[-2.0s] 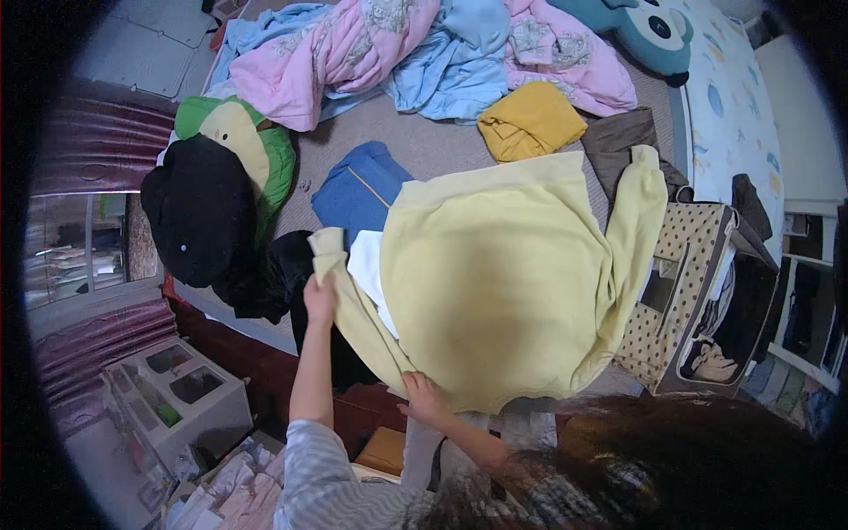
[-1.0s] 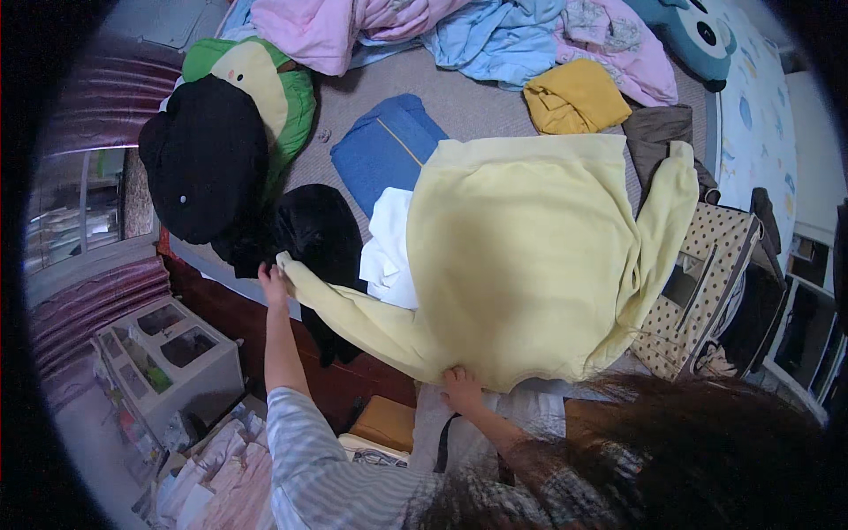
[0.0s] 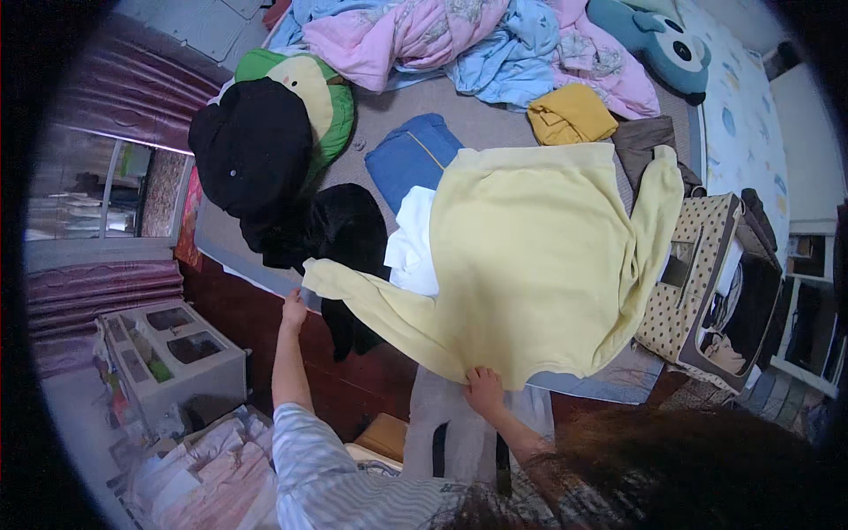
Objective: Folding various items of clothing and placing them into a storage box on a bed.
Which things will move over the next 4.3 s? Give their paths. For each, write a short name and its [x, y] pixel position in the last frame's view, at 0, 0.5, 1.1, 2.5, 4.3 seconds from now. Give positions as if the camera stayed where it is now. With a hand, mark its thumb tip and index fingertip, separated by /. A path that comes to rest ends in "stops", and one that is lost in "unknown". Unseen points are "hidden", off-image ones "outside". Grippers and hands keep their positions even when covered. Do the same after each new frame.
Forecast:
pale yellow sweatshirt: [527, 262] [526, 263] [514, 261] [544, 255] [558, 249]
left hand: [296, 299]/[295, 288] [274, 266]/[277, 268] [255, 282]/[259, 283] [437, 169]/[419, 167] [518, 179]/[506, 159]
right hand: [467, 386]/[469, 374] [474, 384]/[472, 370] [463, 382]/[465, 370] [597, 372]/[597, 361] [560, 375]/[560, 370]

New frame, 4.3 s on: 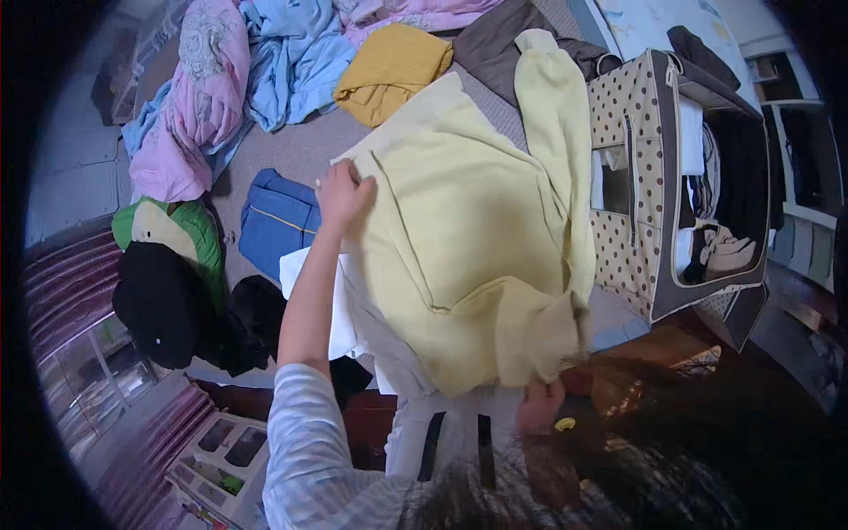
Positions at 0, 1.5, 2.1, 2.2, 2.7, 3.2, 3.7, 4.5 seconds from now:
pale yellow sweatshirt: [457, 232] [421, 254] [419, 248] [427, 244] [435, 256] [446, 252] [439, 253] [445, 250]
left hand: [368, 183]/[347, 168] [295, 242]/[291, 243] [314, 238]/[294, 233] [327, 233]/[299, 226] [313, 321]/[306, 312] [341, 413]/[333, 405] [401, 399]/[421, 408] [338, 238]/[340, 213]
right hand: [513, 380]/[515, 370] [340, 333]/[335, 320] [327, 248]/[316, 220] [344, 260]/[339, 234] [369, 430]/[359, 415] [387, 438]/[379, 422] [465, 473]/[464, 458] [515, 357]/[510, 350]

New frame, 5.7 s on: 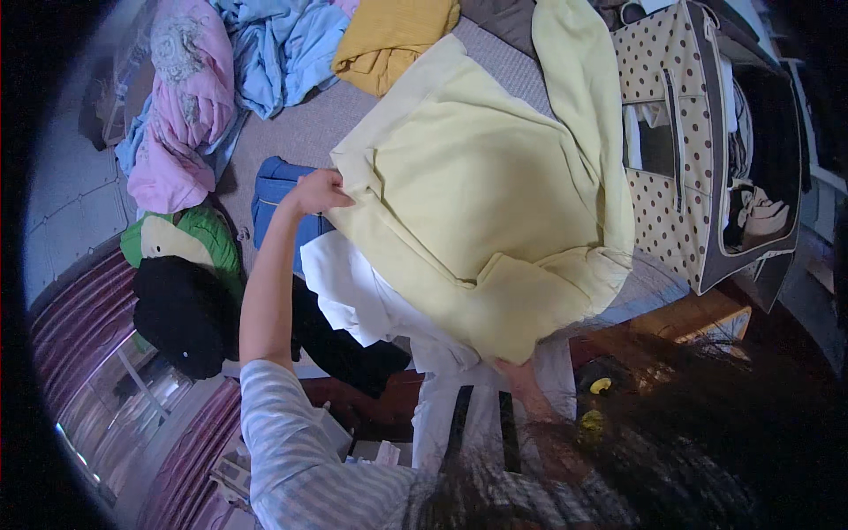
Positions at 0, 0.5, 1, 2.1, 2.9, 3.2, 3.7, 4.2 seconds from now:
pale yellow sweatshirt: [477, 212] [458, 210] [455, 208] [477, 228] [476, 216] [486, 222] [476, 222] [469, 216]
left hand: [351, 204]/[349, 194] [307, 235]/[309, 221] [328, 222]/[329, 207] [386, 285]/[381, 273] [465, 314]/[454, 286] [377, 261]/[372, 247] [397, 231]/[391, 220] [354, 215]/[359, 201]
right hand: [497, 361]/[504, 348] [442, 339]/[435, 329] [322, 215]/[318, 206] [605, 327]/[606, 310] [521, 343]/[523, 319] [448, 369]/[448, 333] [522, 341]/[533, 315] [504, 344]/[503, 321]

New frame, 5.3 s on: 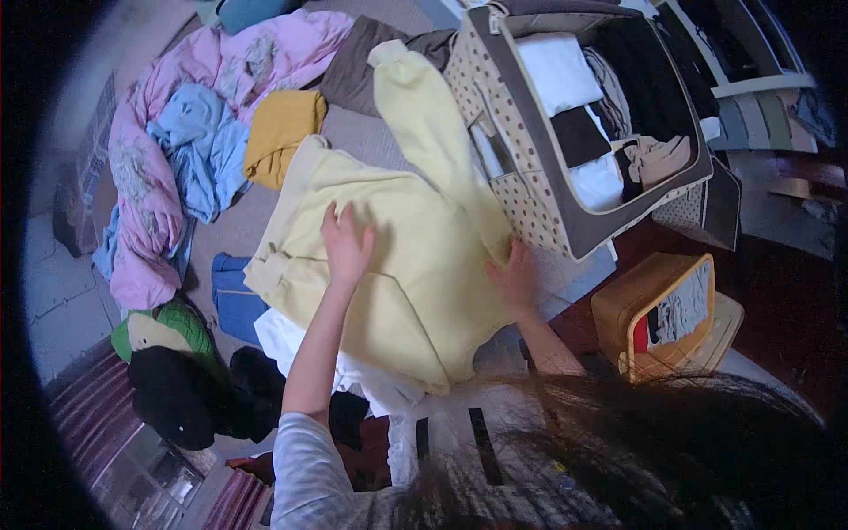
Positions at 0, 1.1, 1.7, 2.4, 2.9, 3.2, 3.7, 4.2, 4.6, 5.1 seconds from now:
pale yellow sweatshirt: [398, 265] [380, 273] [383, 270] [395, 266] [392, 264] [400, 258] [397, 258] [384, 272] stops
left hand: [369, 228]/[347, 204] [380, 384]/[376, 373] [332, 183]/[346, 198] [342, 139]/[318, 134] [328, 142]/[316, 149] [350, 145]/[335, 144] [321, 134]/[328, 141] [305, 186]/[289, 168] [301, 190]/[282, 176] [371, 374]/[349, 361]
right hand: [495, 262]/[511, 241] [518, 269]/[527, 257] [499, 273]/[478, 272] [508, 296]/[499, 291] [490, 308]/[486, 298] [503, 309]/[499, 300] [511, 288]/[499, 279] [482, 317]/[480, 308] [492, 328]/[496, 323] [514, 286]/[514, 282]

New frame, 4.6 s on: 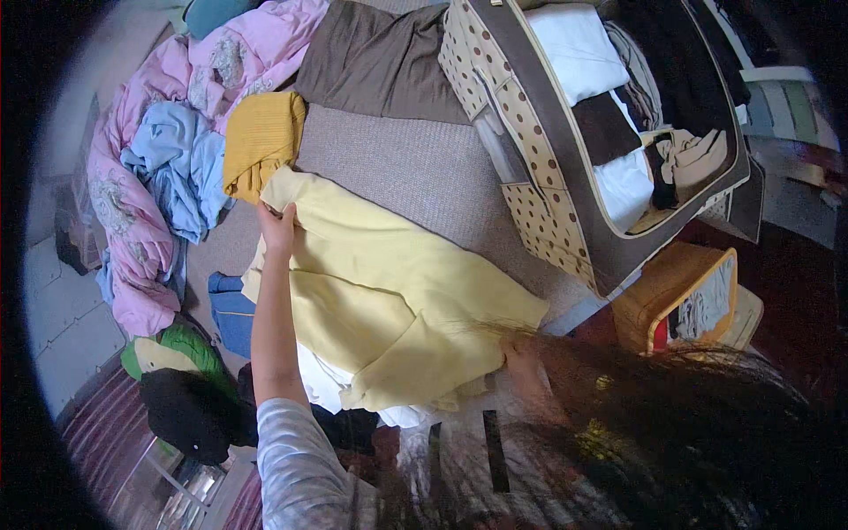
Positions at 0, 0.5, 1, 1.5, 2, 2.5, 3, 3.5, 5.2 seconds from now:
pale yellow sweatshirt: [387, 294] [387, 289] [383, 293] [373, 296] [385, 291] [374, 295] [384, 288] [445, 311] [465, 308]
left hand: [290, 204]/[268, 190] [379, 392]/[356, 379] [357, 478]/[366, 473] [285, 458]/[309, 446] [305, 270]/[298, 259] [353, 310]/[345, 311] [454, 410]/[466, 396] [478, 439]/[481, 427] [435, 373]/[415, 359]
right hand: [505, 341]/[510, 332] [528, 297]/[529, 290] [528, 287]/[534, 283] [519, 294]/[530, 289] [535, 298]/[545, 292] [492, 300]/[499, 285] [535, 273]/[511, 279] [580, 350]/[567, 343] [544, 291]/[558, 266]

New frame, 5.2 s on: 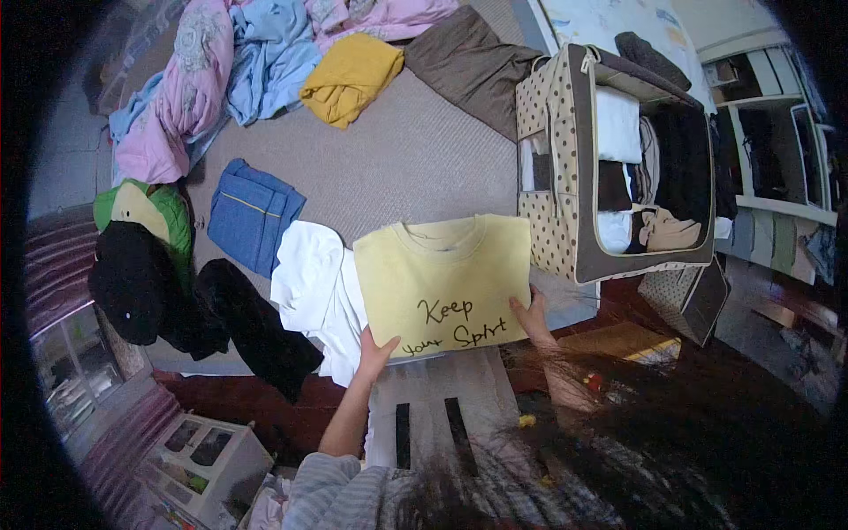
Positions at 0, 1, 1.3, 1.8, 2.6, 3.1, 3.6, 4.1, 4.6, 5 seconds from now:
pale yellow sweatshirt: [444, 285] [478, 378] [654, 300] [639, 161] [634, 150] [639, 291] [438, 298] [495, 275] [518, 263] [518, 263]
folded white garment: [616, 126] [616, 126] [616, 126] [616, 126] [616, 126] [616, 126] [616, 126] [586, 126] [589, 120] [612, 127]
left hand: [398, 332]/[383, 315] [385, 413]/[393, 406] [496, 405]/[491, 379] [598, 194]/[583, 184] [601, 176]/[582, 165] [529, 395]/[504, 362] [380, 363]/[365, 351] [497, 355]/[480, 342] [567, 339]/[565, 332] [611, 209]/[610, 210]
right hand: [513, 295]/[529, 282] [533, 383]/[527, 359] [684, 332]/[673, 295] [657, 184]/[653, 170] [658, 164]/[645, 157] [657, 313]/[638, 288] [497, 307]/[498, 291] [624, 144]/[625, 140] [619, 123]/[608, 125] [636, 143]/[621, 129]

